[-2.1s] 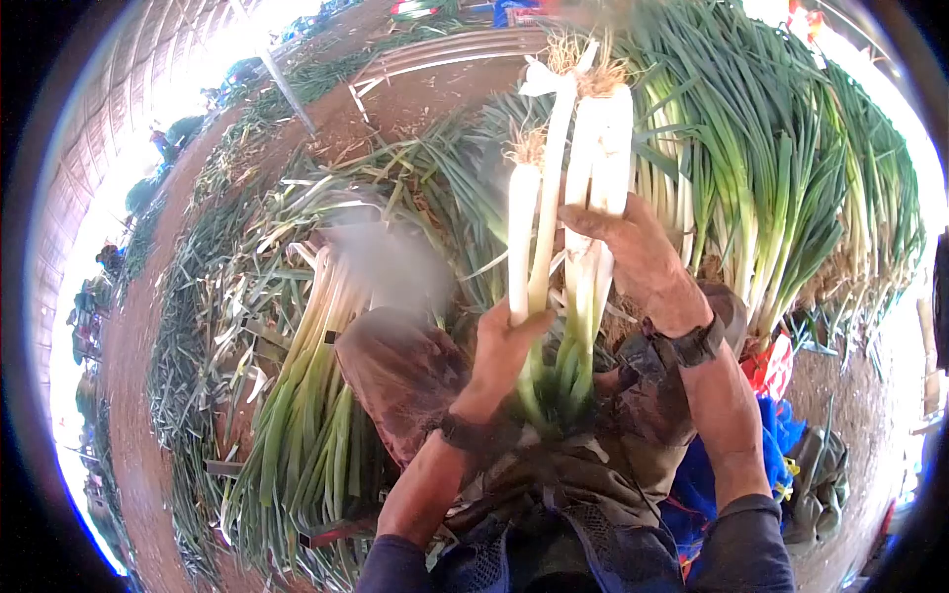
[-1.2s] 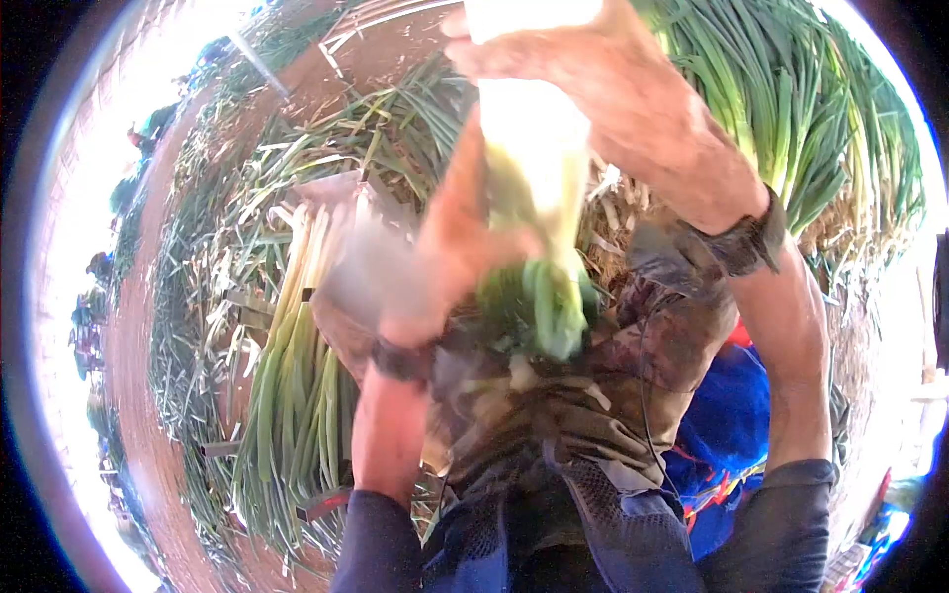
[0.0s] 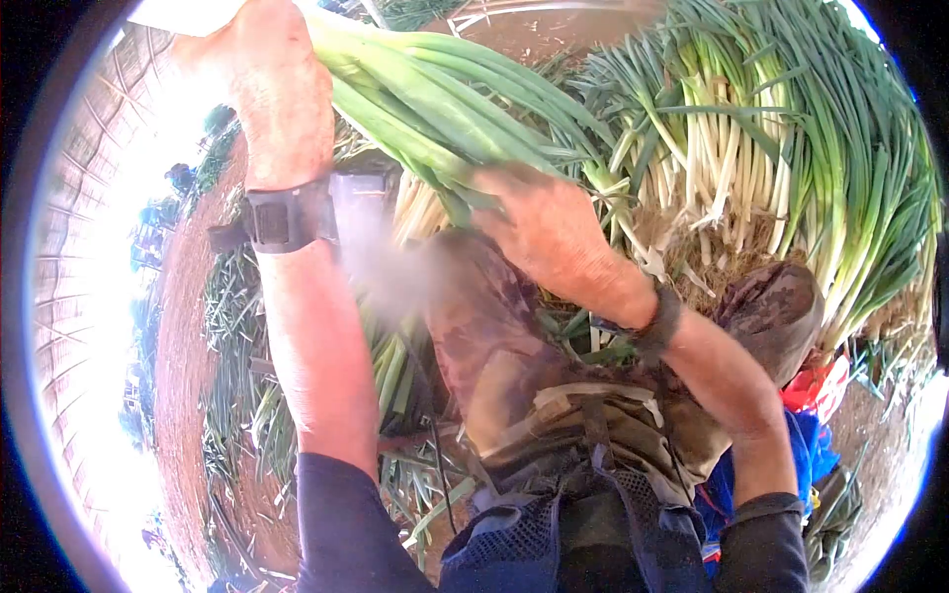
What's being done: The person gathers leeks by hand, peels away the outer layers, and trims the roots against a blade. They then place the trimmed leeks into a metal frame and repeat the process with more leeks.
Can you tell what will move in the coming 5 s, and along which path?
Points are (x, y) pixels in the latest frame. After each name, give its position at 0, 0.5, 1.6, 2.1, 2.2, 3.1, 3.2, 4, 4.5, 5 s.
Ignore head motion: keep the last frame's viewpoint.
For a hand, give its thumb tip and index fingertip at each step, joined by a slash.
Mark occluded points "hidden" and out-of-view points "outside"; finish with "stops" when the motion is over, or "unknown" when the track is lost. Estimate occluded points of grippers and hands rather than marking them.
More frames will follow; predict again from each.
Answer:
bunch of leeks: (348, 62) (389, 72) (386, 264) (384, 245) (385, 246) (406, 249) stops
bunch of leeks: hidden hidden hidden hidden hidden hidden hidden hidden (749, 136) (639, 153)
left hand: outside (329, 2)/outside (373, 271)/(361, 252) (428, 264)/(402, 237) (421, 289)/(397, 246) (381, 253)/(387, 222) (395, 249)/(398, 221) (652, 275)/(657, 262) (646, 292)/(650, 277) (616, 235)/(599, 227)
right hand: (479, 207)/(490, 177) (523, 333)/(506, 330) (530, 238)/(527, 235) (420, 222)/(416, 206) (427, 230)/(422, 217) (718, 163)/(724, 158) (735, 176)/(750, 177) (723, 180)/(728, 187) (731, 168)/(737, 173) (620, 236)/(626, 219)

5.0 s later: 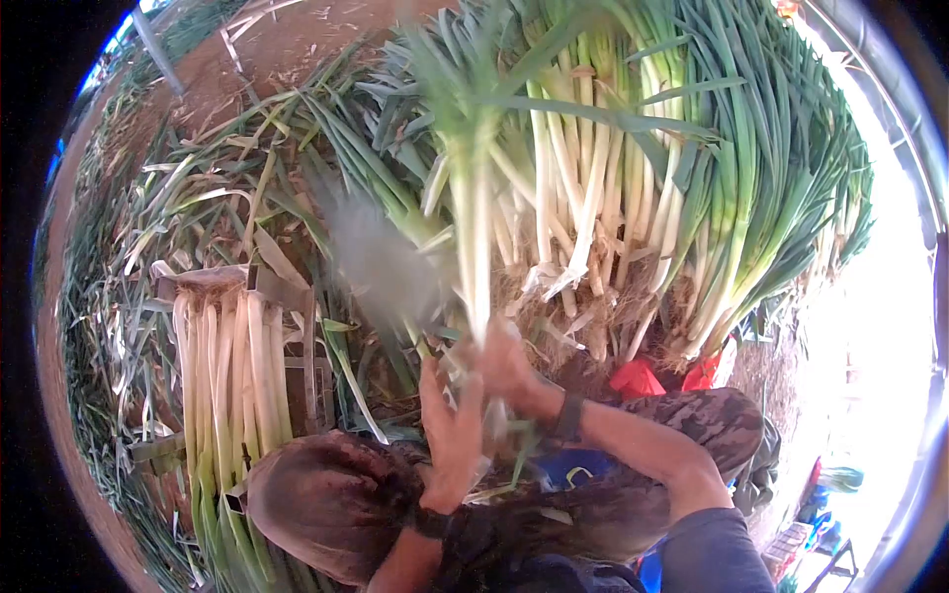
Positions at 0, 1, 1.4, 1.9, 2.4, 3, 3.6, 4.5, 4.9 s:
bunch of leeks: (472, 208) (386, 326) (397, 350) (418, 360) (431, 341) (402, 331) (397, 321) (408, 307) (409, 312)
single leek: hidden (605, 146) (531, 208) (508, 234) (504, 246) (462, 235) stops
single leek: hidden hidden hidden hidden hidden (509, 183) (414, 241) (394, 230) (394, 230)
left hand: (468, 374)/(438, 351) (466, 392)/(458, 381) (456, 390)/(448, 380) (463, 394)/(455, 385) (481, 403)/(469, 385) (471, 407)/(450, 394) (468, 395)/(446, 383) (481, 397)/(459, 381) (481, 394)/(461, 381)
right hand: (467, 343)/(468, 313) (584, 223)/(602, 216) (496, 372)/(515, 348) (505, 355)/(523, 338) (480, 353)/(488, 340) (484, 177)/(493, 188) (420, 244)/(446, 195) (597, 191)/(619, 179) (590, 190)/(609, 165)

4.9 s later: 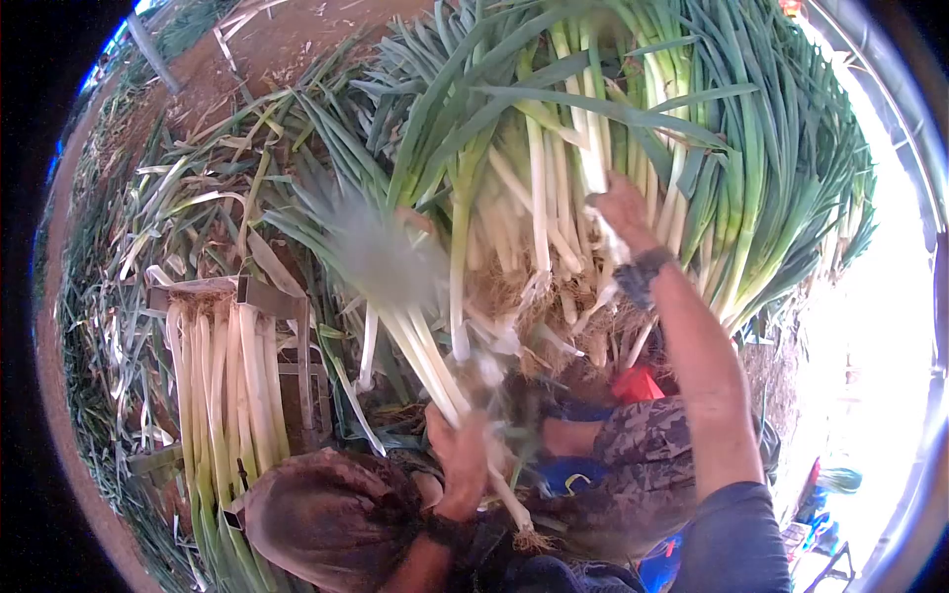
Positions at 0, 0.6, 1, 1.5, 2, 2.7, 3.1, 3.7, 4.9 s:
bunch of leeks: (403, 323) (411, 332) (418, 332) (420, 336) (424, 341) (553, 383) (567, 415) (533, 404) (553, 492)
long green leek leaf: hidden hidden hidden hidden hidden hidden (634, 439) (639, 537) (567, 592)
left hand: (478, 408)/(458, 394) (476, 415)/(462, 402) (481, 411)/(467, 397) (479, 413)/(464, 401) (488, 422)/(467, 404) (571, 512)/(551, 457) (554, 526)/(570, 501) (520, 498)/(533, 493) outside/(534, 569)
right hand: (592, 194)/(611, 168) (566, 214)/(579, 200) (563, 219)/(586, 205) (576, 223)/(570, 210) (628, 208)/(610, 201) (564, 470)/(537, 468) (583, 524)/(572, 493) outside (549, 526)/(486, 532)

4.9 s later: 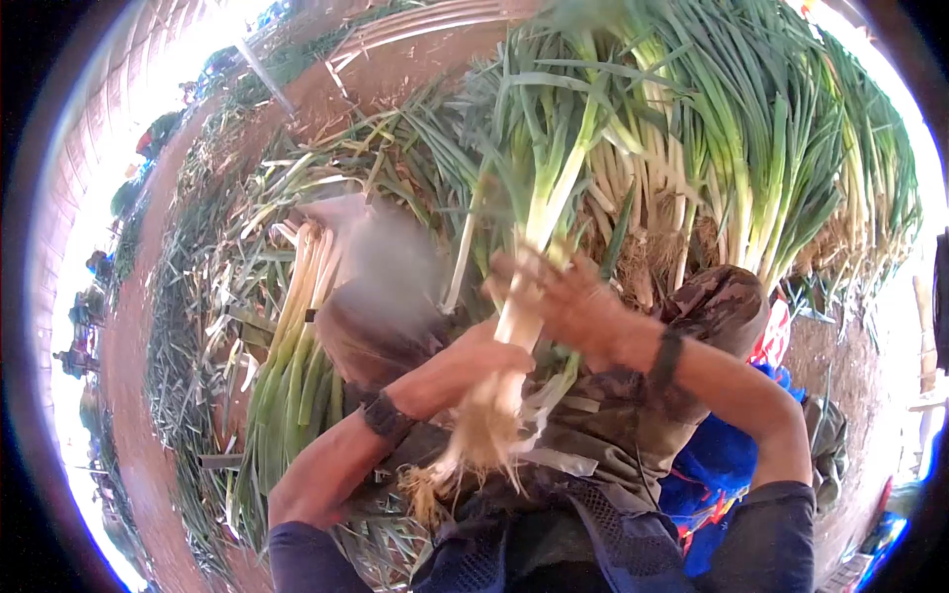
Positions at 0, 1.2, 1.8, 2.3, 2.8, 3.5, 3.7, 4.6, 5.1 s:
bunch of leeks: (537, 237) (465, 204) (585, 216) (586, 260) (569, 223) (636, 203) (571, 214) (82, 284) hidden
strip of pale leek skin: hidden (215, 53) outside (792, 24) hidden hidden hidden hidden hidden
left hand: (525, 355)/(532, 349) (549, 332)/(532, 257) (616, 294)/(600, 226) (611, 334)/(588, 262) (585, 276)/(577, 221) (649, 320)/(548, 173) (619, 277)/(558, 160) unknown
right hand: (556, 333)/(493, 280) (404, 220)/(382, 128) outside outside (579, 210)/(554, 142) (600, 119)/(592, 48) (468, 52)/outside unknown

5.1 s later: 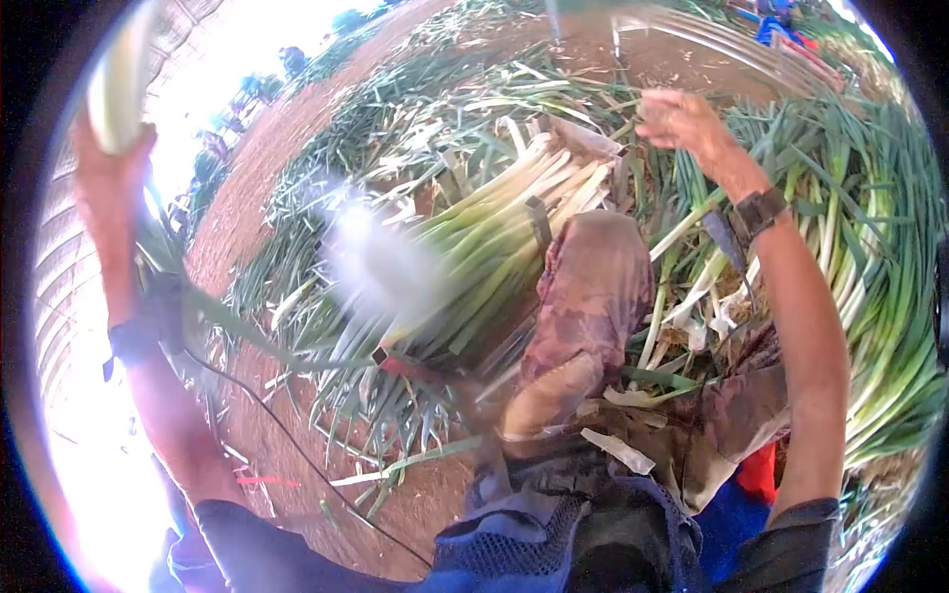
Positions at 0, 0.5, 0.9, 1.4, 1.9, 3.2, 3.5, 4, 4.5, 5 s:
bunch of leeks: (126, 163) (476, 227) (488, 224) (478, 233) (511, 224) (498, 218) stops
bunch of leeks: hidden hidden hidden hidden hidden (798, 215) (794, 194) (810, 199) (802, 197) (845, 164)
left hand: (148, 128)/(112, 106) (444, 223)/(450, 188) (489, 214)/(476, 179) (461, 244)/(455, 211) (466, 243)/(465, 206) (452, 245)/(454, 207) (455, 242)/(457, 206) (450, 240)/(453, 208) (456, 237)/(457, 205) (453, 234)/(458, 199)
right hand: (649, 99)/(639, 88) (633, 195)/(634, 190) (546, 176)/(544, 155) (524, 192)/(523, 172) (544, 178)/(529, 164) (774, 267)/(789, 264) (818, 250)/(827, 238) (832, 254)/(836, 250) (819, 262)/(825, 264) (902, 204)/(901, 208)

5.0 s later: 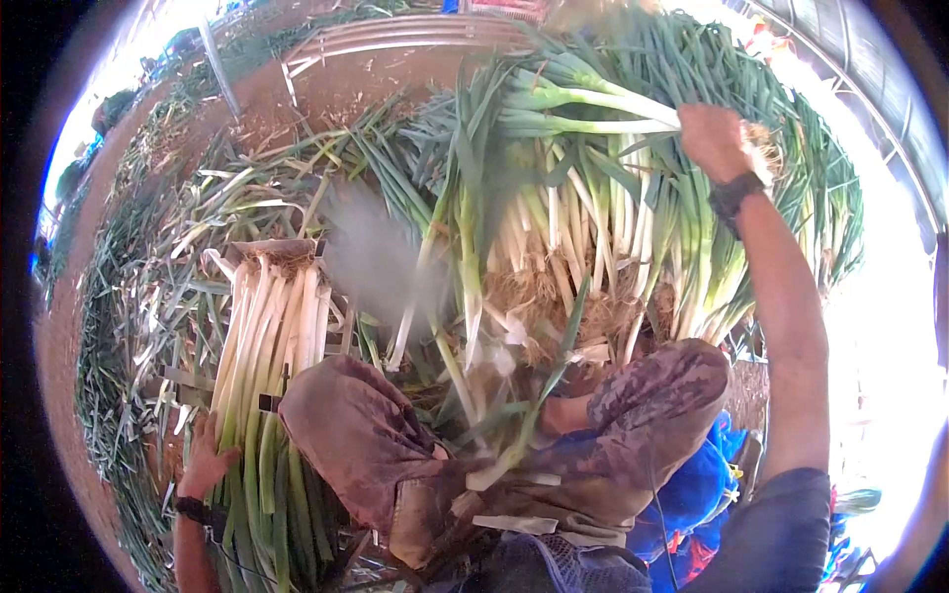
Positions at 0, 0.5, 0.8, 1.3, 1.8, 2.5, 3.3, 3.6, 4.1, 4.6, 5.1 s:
bunch of leeks: (593, 110) (690, 178) (790, 418) (615, 588) (622, 527) (334, 337) (286, 296) (293, 300) (281, 291) (567, 479) (592, 412)
left hand: (230, 447)/(208, 406) (303, 454)/(266, 380) (668, 469)/(722, 424) outside/(359, 498) (659, 455)/(653, 376) (283, 105)/(242, 81) (202, 163)/(180, 81) (194, 198)/(176, 111) (176, 232)/(177, 142) (594, 471)/(611, 326) (605, 352)/(565, 265)
right hand: (687, 121)/(685, 123) (816, 186)/(811, 181) unknown

